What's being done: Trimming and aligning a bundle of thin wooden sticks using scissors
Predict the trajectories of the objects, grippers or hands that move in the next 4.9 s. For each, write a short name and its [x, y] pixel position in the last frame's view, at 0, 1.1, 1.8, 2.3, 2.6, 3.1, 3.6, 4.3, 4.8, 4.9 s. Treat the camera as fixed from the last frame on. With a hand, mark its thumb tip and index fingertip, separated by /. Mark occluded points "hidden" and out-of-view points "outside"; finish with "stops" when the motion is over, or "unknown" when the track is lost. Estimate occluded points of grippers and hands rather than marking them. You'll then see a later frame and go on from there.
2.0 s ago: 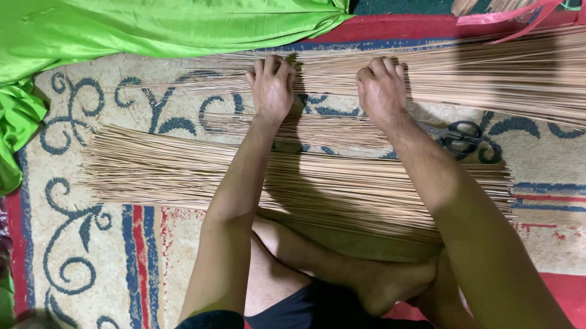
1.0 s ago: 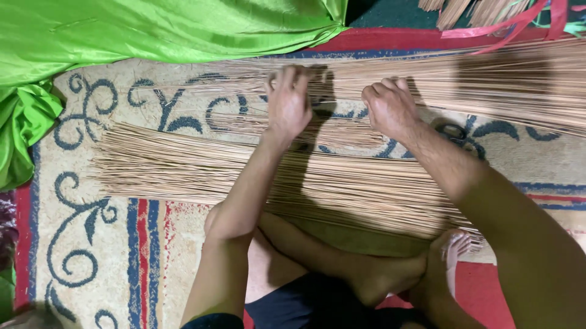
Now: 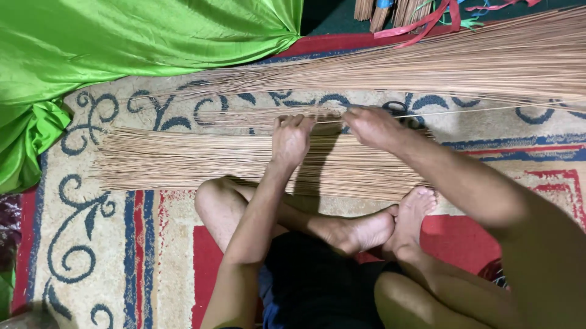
small bunch of thin sticks: [333, 122] [342, 149] [336, 151] [321, 154] [290, 153] [268, 157] [267, 157] [267, 158] [270, 150] [269, 147]
left hand: [312, 128]/[310, 131] [334, 150]/[333, 152] [321, 155]/[317, 156] [339, 158]/[334, 156] [331, 153]/[334, 153] [337, 155]/[340, 156] [337, 155]/[339, 155] [334, 156]/[338, 155] [329, 148]/[333, 148] [328, 145]/[332, 144]
right hand: [349, 125]/[350, 125] [353, 152]/[354, 152] [357, 152]/[357, 151] [369, 155]/[367, 153] [387, 149]/[385, 146] [428, 154]/[426, 150] [428, 156]/[425, 148] [434, 155]/[431, 148] [438, 146]/[438, 138] [438, 142]/[438, 134]

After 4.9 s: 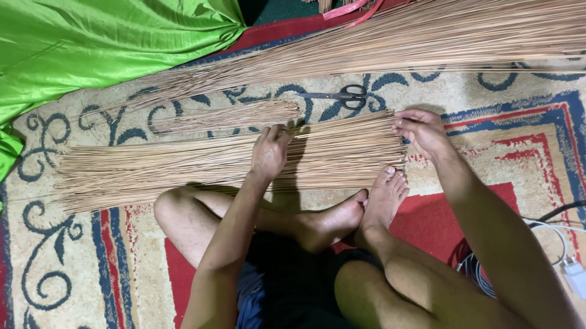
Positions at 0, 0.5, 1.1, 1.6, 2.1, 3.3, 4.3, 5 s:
small bunch of thin sticks: [224, 151] [220, 158] [217, 167] [219, 170] [218, 175] [223, 168] [248, 161] [291, 146]
left hand: [287, 140]/[292, 139] [287, 142]/[292, 141] [291, 148]/[289, 152] [291, 148]/[291, 152] [294, 147]/[294, 152] [297, 144]/[298, 150] [304, 152]/[306, 157] [299, 151]/[302, 155]
right hand: [397, 123]/[397, 115] [398, 113]/[400, 104] [393, 114]/[404, 102] [390, 113]/[401, 104] [389, 112]/[403, 100] [393, 112]/[406, 103] [338, 148]/[335, 136] [335, 150]/[330, 148]

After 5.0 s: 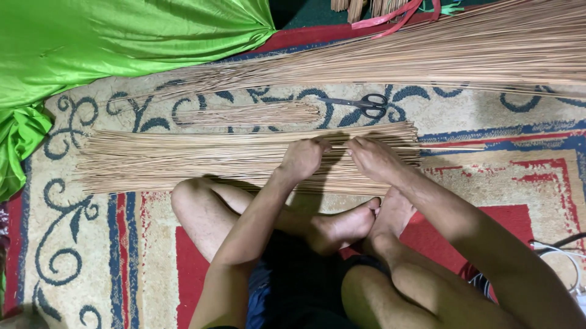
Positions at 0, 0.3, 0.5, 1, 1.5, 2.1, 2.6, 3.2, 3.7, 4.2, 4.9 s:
small bunch of thin sticks: [311, 146] [330, 142] [342, 145] [369, 142] [402, 146] [421, 154] [425, 156] [429, 161] [418, 163] [414, 169] [393, 165]
left hand: [318, 151]/[321, 156] [308, 149]/[309, 150] [310, 151]/[313, 155] [299, 149]/[303, 149] [314, 147]/[316, 148] [321, 152]/[327, 150] [325, 160]/[333, 159] [314, 157]/[318, 159] [323, 170]/[319, 167] [313, 152]/[313, 143] [305, 154]/[303, 145]
right hand: [354, 154]/[350, 151] [368, 151]/[363, 147] [363, 155]/[358, 150] [382, 147]/[380, 145] [373, 150]/[369, 148] [369, 153]/[363, 151] [365, 160]/[356, 156] [368, 158]/[367, 160] [338, 157]/[339, 161] [329, 155]/[324, 163] [375, 126]/[378, 116]

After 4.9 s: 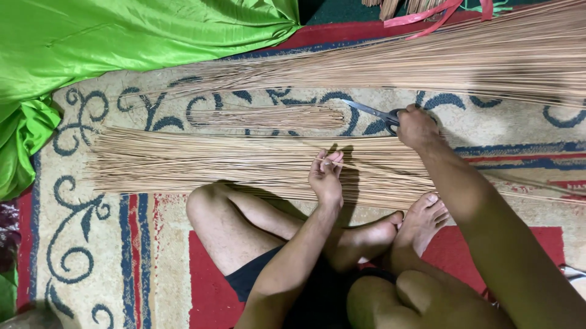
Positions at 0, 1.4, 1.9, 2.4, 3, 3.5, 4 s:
black-handled scissors: [383, 115] [344, 133] [338, 130] [334, 128] [336, 129] [336, 128] [325, 129]
small bunch of thin sticks: [421, 179] [397, 166] [394, 164] [390, 162] [397, 166] [398, 164] [384, 157]
left hand: [326, 161]/[324, 151] [331, 145]/[336, 141] [328, 143]/[334, 140] [325, 141]/[331, 138] [325, 141]/[330, 139] [325, 140]/[330, 137] [316, 138]/[319, 138]
right hand: [401, 132]/[404, 121] [355, 148]/[372, 130] [351, 143]/[363, 125] [349, 138]/[360, 120] [348, 145]/[360, 125] [348, 138]/[359, 121] [340, 128]/[345, 120]

